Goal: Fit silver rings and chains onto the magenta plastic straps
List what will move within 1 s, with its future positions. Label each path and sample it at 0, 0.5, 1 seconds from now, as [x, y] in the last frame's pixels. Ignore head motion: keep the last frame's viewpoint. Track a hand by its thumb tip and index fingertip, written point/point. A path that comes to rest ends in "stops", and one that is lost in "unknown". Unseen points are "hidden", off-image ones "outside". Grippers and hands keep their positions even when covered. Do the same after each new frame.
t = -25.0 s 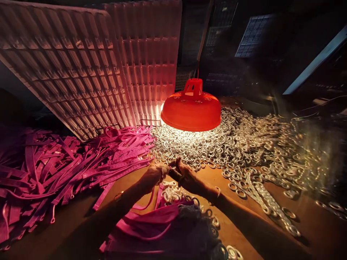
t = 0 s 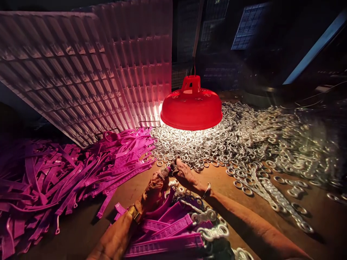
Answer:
magenta plastic strap: [162, 204] [160, 200] [180, 245]
silver ring chain piece: hidden [173, 170] [193, 218]
left hand: [169, 168]/[169, 181] [171, 171]/[167, 178] [195, 226]/[186, 240]

